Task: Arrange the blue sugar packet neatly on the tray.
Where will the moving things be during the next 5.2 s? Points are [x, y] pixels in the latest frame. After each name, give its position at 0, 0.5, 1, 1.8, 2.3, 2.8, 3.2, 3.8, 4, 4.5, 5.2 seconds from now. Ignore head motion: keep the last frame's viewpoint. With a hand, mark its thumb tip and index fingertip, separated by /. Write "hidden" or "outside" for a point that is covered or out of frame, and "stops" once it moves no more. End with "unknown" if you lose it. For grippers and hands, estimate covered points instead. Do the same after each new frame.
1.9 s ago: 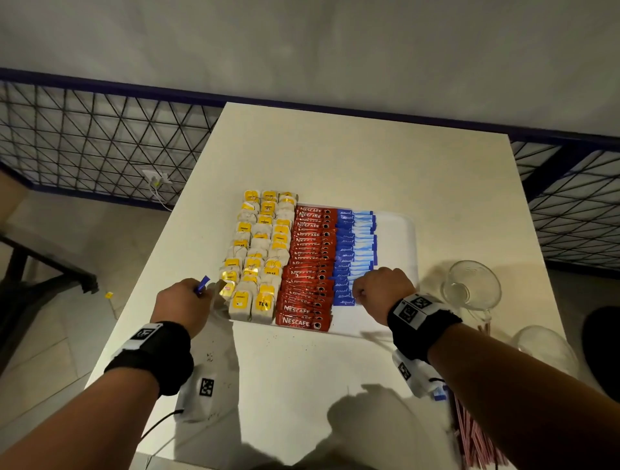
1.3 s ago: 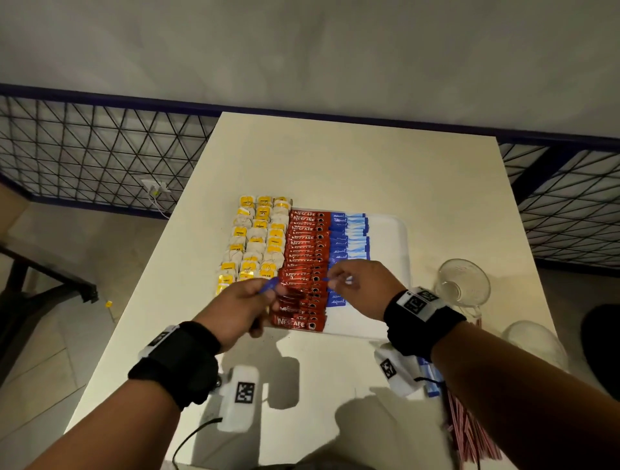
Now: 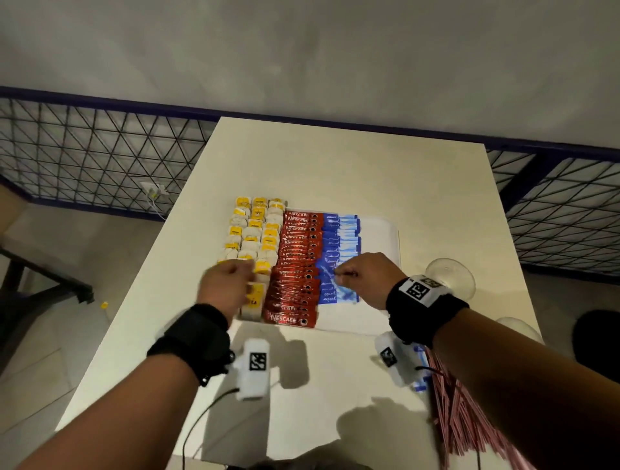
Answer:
blue sugar packet: [331, 272] [333, 304] [332, 304] [335, 304] [335, 304] [335, 304] [335, 304] [335, 304] [335, 304] [335, 304] hidden
small bunch of blue sugar packets: [420, 373] [420, 373] [420, 373] [434, 366] [411, 360] [360, 364] [353, 373] [344, 368] [342, 370] [329, 370] [324, 318]
left hand: [259, 262]/[263, 269] [216, 289]/[212, 287] [218, 288]/[213, 288] [411, 359]/[409, 352] [398, 383]/[398, 369] [341, 369]/[340, 364] [348, 372]/[346, 359] [340, 355]/[340, 346] [335, 362]/[344, 349] [321, 363]/[327, 351] [317, 323]/[320, 323]
right hand: [335, 275]/[332, 276] [344, 297]/[338, 301] [341, 295]/[339, 298] [436, 344]/[436, 346] [447, 368]/[441, 367] [375, 362]/[386, 360] [346, 360]/[350, 362] [346, 328]/[351, 326] [343, 292]/[337, 280] [335, 282]/[331, 259] [333, 284]/[330, 280]

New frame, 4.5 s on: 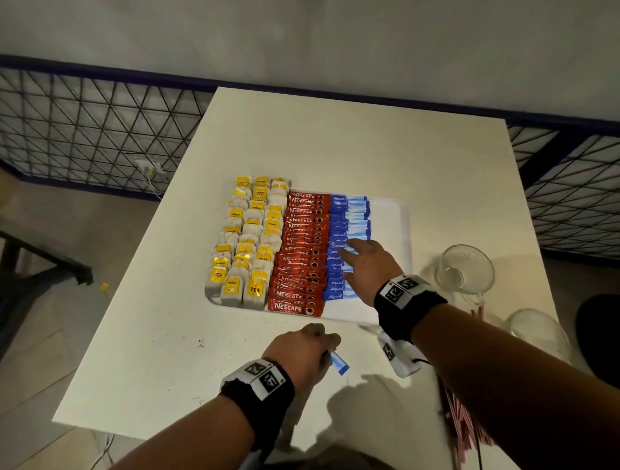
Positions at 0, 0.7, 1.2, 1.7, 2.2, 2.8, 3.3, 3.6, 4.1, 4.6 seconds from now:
small bunch of blue sugar packets: [337, 362] [332, 310] [351, 301] [322, 275] [350, 297] [326, 281] [304, 267] [336, 275] [347, 275] [338, 263]
left hand: [327, 353]/[334, 341] [325, 314]/[327, 312] [343, 296]/[343, 292] [319, 271]/[317, 267] [348, 297]/[344, 290] [323, 273]/[319, 276] [309, 267]/[311, 278] [315, 277]/[324, 274] [321, 274]/[318, 262] [344, 267]/[343, 264]
right hand: [342, 269]/[339, 244] [341, 272]/[337, 267] [360, 300]/[359, 296] [361, 300]/[362, 306] [366, 293]/[365, 298] [363, 301]/[357, 307] [356, 298]/[359, 306] [340, 273]/[346, 279] [366, 280]/[365, 282] [352, 266]/[352, 266]

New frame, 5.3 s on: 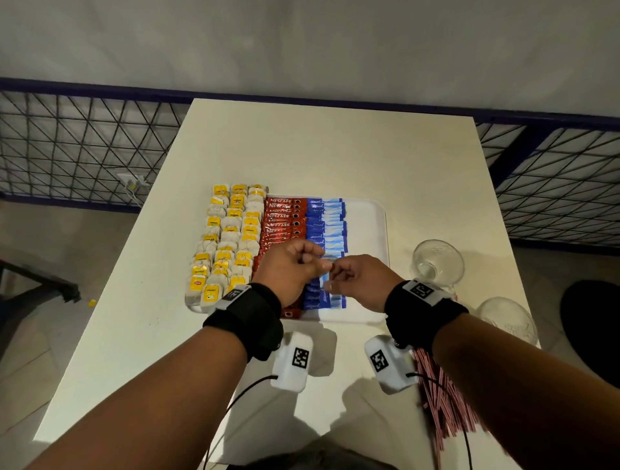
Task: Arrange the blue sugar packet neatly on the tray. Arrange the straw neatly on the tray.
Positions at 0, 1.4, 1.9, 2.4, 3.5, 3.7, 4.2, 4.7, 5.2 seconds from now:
small bunch of blue sugar packets: [326, 266] [328, 315] stops
bunch of red straws: [443, 398] [443, 398] [443, 398] [443, 398] [443, 398] [443, 398] [443, 398] [447, 368] [444, 356]
left hand: [326, 263]/[323, 256] [321, 283]/[328, 276] [325, 262]/[335, 232] [322, 259]/[336, 229] [374, 294]/[373, 279] [406, 352]/[396, 350] [469, 435]/[442, 427] [433, 369]/[413, 370] [468, 370]/[404, 350]
right hand: [324, 287]/[330, 286] [337, 311]/[346, 312] [340, 307]/[347, 308] [338, 308]/[346, 306] [385, 300]/[385, 301] [447, 358]/[440, 357] [498, 417]/[494, 408] [489, 397]/[493, 392] [464, 390]/[472, 367]

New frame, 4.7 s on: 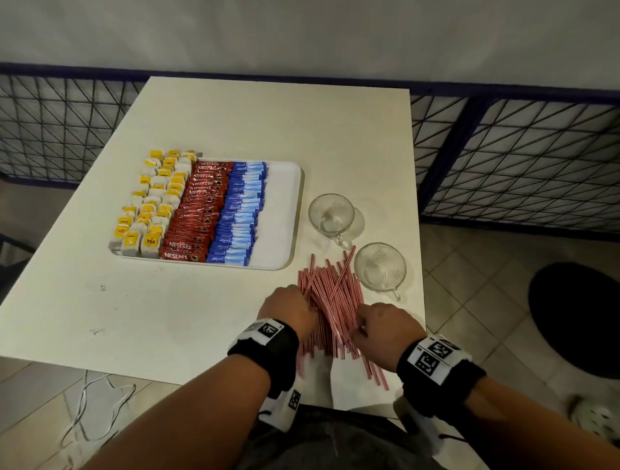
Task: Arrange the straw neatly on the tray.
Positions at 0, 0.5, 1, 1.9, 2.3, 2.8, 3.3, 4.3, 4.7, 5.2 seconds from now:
bunch of red straws: [322, 302] [319, 292] [309, 290] [295, 272] [296, 267] [265, 279] [232, 257] [175, 139] [203, 151] [241, 209]
bunch of red straws: [345, 305] [342, 302] [332, 309] [313, 316] [317, 311] [293, 313] stops
left hand: [314, 306]/[300, 307] [341, 305]/[298, 292] [318, 300]/[292, 286] [292, 289]/[283, 282] [289, 282]/[291, 283] [262, 290]/[257, 288] [230, 271]/[227, 266] [219, 136]/[220, 137] [246, 156]/[241, 176] [250, 213]/[256, 203]
right hand: [351, 325]/[361, 324] [335, 322]/[351, 305] [327, 322]/[341, 303] [319, 306]/[338, 297] [318, 311]/[336, 298] [310, 311]/[326, 294] [263, 220]/[276, 228] [255, 167]/[211, 205] [264, 151]/[218, 174] [237, 154]/[224, 185]

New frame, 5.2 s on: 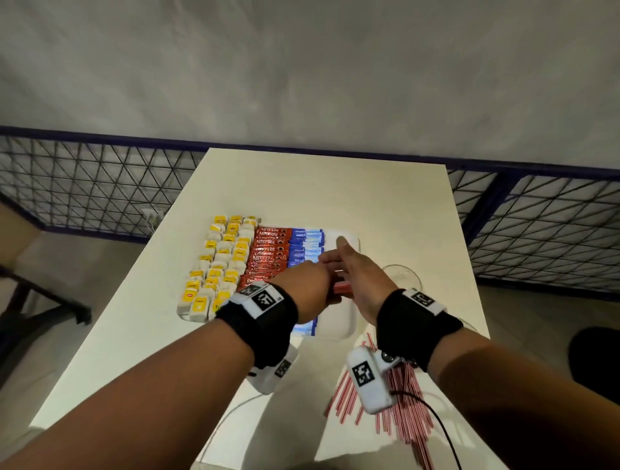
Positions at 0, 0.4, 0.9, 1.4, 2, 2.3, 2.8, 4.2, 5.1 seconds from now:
bunch of red straws: [337, 288] [322, 281] [318, 282] [318, 248] [340, 269] [341, 297] [326, 256] [340, 266] [345, 257]
left hand: [340, 289]/[341, 278] [341, 278]/[332, 277] [341, 264]/[337, 273] [331, 213]/[330, 230] [363, 264]/[355, 275] [366, 287]/[359, 296] [338, 251]/[340, 254] [334, 249]/[329, 249] [345, 252]/[350, 255]
right hand: [337, 237]/[318, 262] [319, 253]/[326, 272] [313, 267]/[324, 222] [312, 303]/[328, 214] [362, 236]/[328, 256] [332, 257]/[317, 265] [376, 238]/[376, 244] [400, 271]/[403, 273] [402, 246]/[407, 245]

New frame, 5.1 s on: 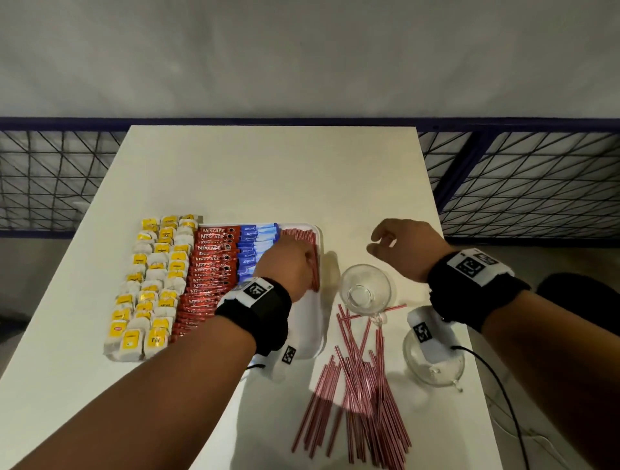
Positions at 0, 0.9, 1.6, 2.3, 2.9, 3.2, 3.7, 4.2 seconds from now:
bunch of red straws: [360, 397] [356, 386] [352, 384] [329, 350] [295, 364] [268, 366] [252, 363] [217, 297]
left hand: [302, 258]/[309, 258] [366, 357]/[360, 323] [358, 418]/[327, 405] [332, 395]/[316, 381] [274, 405]/[280, 382] [230, 402]/[252, 370] [211, 399]/[219, 380] [194, 335]/[192, 336]
right hand: [368, 247]/[374, 244] [374, 438]/[380, 399] [369, 421]/[377, 409] [372, 416]/[371, 396] [339, 401]/[337, 357] [278, 415]/[267, 344] [247, 389]/[248, 376] [234, 338]/[257, 300]

